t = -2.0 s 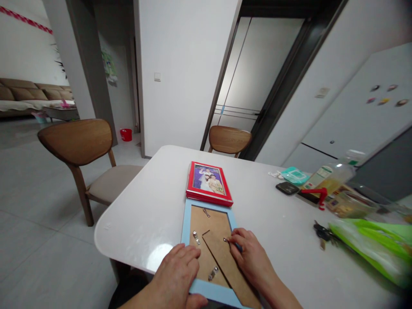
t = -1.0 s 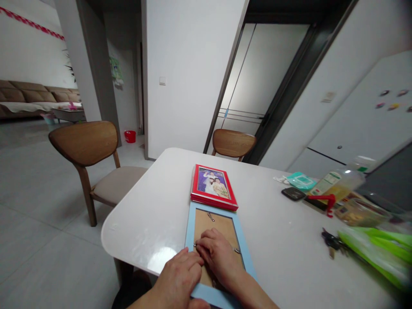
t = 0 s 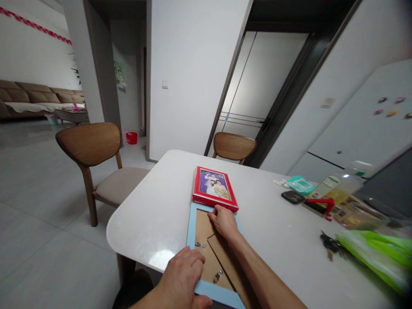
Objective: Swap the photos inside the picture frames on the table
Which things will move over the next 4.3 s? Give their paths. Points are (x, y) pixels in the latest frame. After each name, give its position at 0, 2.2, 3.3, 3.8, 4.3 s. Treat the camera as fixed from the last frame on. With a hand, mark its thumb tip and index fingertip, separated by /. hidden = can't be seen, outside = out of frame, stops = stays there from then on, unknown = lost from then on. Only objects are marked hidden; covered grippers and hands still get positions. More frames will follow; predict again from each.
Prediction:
light blue picture frame: (216, 251) (245, 247) (284, 250) stops
red picture frame: (215, 187) (215, 187) (218, 188) (231, 237) (206, 252)
left hand: (207, 308)/(206, 275) outside/(246, 238) (211, 204)/(211, 199) (216, 229)/(206, 202) (184, 244)/(181, 215)
right hand: (211, 213)/(213, 216) (263, 282)/(254, 254) (242, 207)/(243, 202) (250, 260)/(252, 232) unknown

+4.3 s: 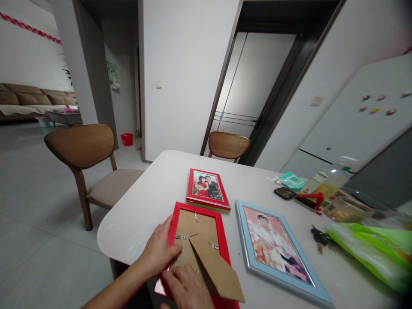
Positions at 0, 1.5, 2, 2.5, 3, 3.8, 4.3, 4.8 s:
red picture frame: (198, 251) (196, 246) (198, 247) (199, 247) (197, 289) (208, 250) (207, 251) (205, 249)
brown backing board with stand: (198, 249) (196, 244) (198, 246) (199, 246) (190, 233) (147, 233) stops
left hand: (177, 244)/(173, 215) (175, 243)/(177, 216) (176, 245)/(180, 218) (178, 244)/(180, 217) (175, 226)/(177, 227) (213, 293)/(217, 247) (150, 243)/(152, 224) (163, 268)/(169, 239)

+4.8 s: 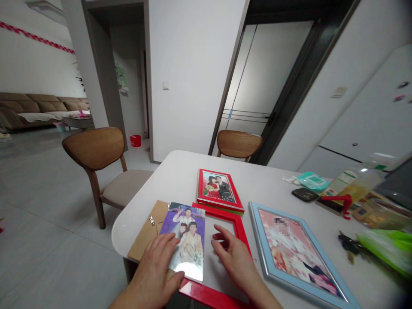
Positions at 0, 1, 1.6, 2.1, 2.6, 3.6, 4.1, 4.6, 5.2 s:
brown backing board with stand: (151, 230) (151, 230) (151, 230) (151, 230) (151, 230) (151, 230) (159, 234) (220, 249) (223, 251)
cream printed insert sheet: hidden (221, 253) (222, 251) (224, 253) (232, 253) (219, 253) (221, 255) hidden hidden
left hand: (176, 271)/(181, 242) (197, 280)/(200, 247) (203, 291)/(208, 261) (202, 289)/(209, 262) (202, 298)/(203, 249) (196, 303)/(197, 252) (149, 263)/(149, 234) (214, 297)/(214, 260) outside/(208, 283)
right hand: (214, 240)/(213, 224) (239, 238)/(231, 222) (241, 236)/(235, 222) (241, 235)/(236, 225) (246, 239)/(240, 226) (226, 240)/(224, 226) (156, 268)/(156, 238) (242, 288)/(227, 261) (241, 246)/(231, 241)

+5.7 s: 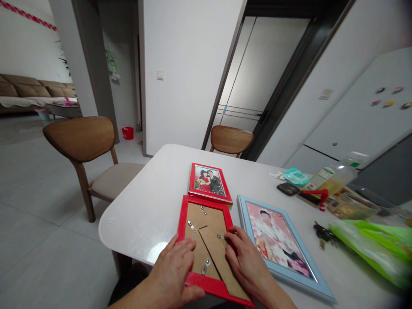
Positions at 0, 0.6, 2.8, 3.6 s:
red picture frame: (209, 246) (207, 242) (257, 236) (282, 230)
brown backing board with stand: (209, 244) (207, 237) (234, 220) hidden
right hand: (229, 245)/(222, 238) (206, 253)/(197, 245) (255, 244)/(237, 235) (290, 223)/(292, 217)

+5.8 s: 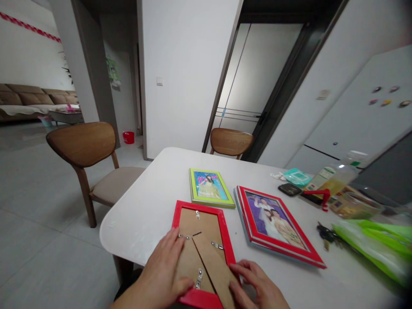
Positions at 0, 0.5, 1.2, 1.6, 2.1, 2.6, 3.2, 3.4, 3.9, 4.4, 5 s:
red picture frame: (202, 252) (203, 248) (202, 244) (203, 246) (201, 246) (202, 284) (211, 250) (213, 248) (208, 249) (202, 247) (202, 247)
brown backing board with stand: (202, 251) (201, 245) (198, 240) (201, 244) (199, 242) (188, 231) (151, 231) (141, 226) stops
photo of couple with red dress: hidden hidden hidden hidden hidden hidden hidden hidden (166, 225) (169, 233) (161, 210)
cream insert sheet with white back: hidden hidden hidden hidden hidden (216, 224) (211, 247) (210, 239) hidden hidden (163, 217)
left hand: (186, 281)/(188, 239) (181, 253)/(182, 222) (177, 246)/(182, 223) (177, 247)/(182, 223) (181, 249)/(181, 223) (177, 224)/(181, 221) (144, 222)/(138, 203) (197, 273)/(196, 228) (159, 230)/(153, 207) (152, 248)/(155, 223) (160, 226)/(162, 209)
right hand: (233, 279)/(227, 265) (217, 233)/(212, 228) (206, 272)/(194, 266) (202, 214)/(199, 211) (207, 255)/(205, 235) (209, 238)/(204, 223) (235, 240)/(236, 223) (232, 237)/(232, 217) (230, 236)/(233, 221) (208, 233)/(207, 221) (180, 218)/(173, 213)

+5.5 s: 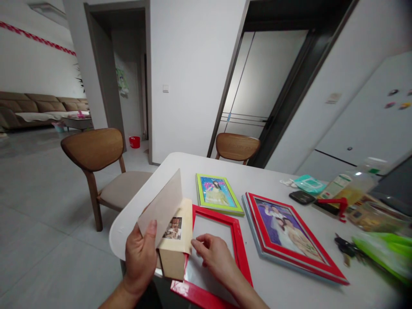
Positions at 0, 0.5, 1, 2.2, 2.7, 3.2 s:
brown backing board with stand: (169, 263) (169, 263) (169, 263) (169, 263) (169, 263) (159, 233)
photo of couple with red dress: (162, 209) (181, 220) (177, 233) hidden hidden hidden
cream insert sheet with white back: (178, 227) (191, 205) (206, 243) (216, 257) (214, 253) (219, 252)
left hand: (155, 218)/(153, 205) (180, 248)/(184, 225) (188, 241)/(180, 222) (213, 298)/(208, 259) (199, 284)/(206, 262) (158, 276)/(166, 244)
right hand: (195, 239)/(195, 243) (184, 231)/(177, 238) (229, 240)/(224, 225) (229, 244)/(233, 228) (233, 287)/(226, 262) (174, 271)/(174, 248)

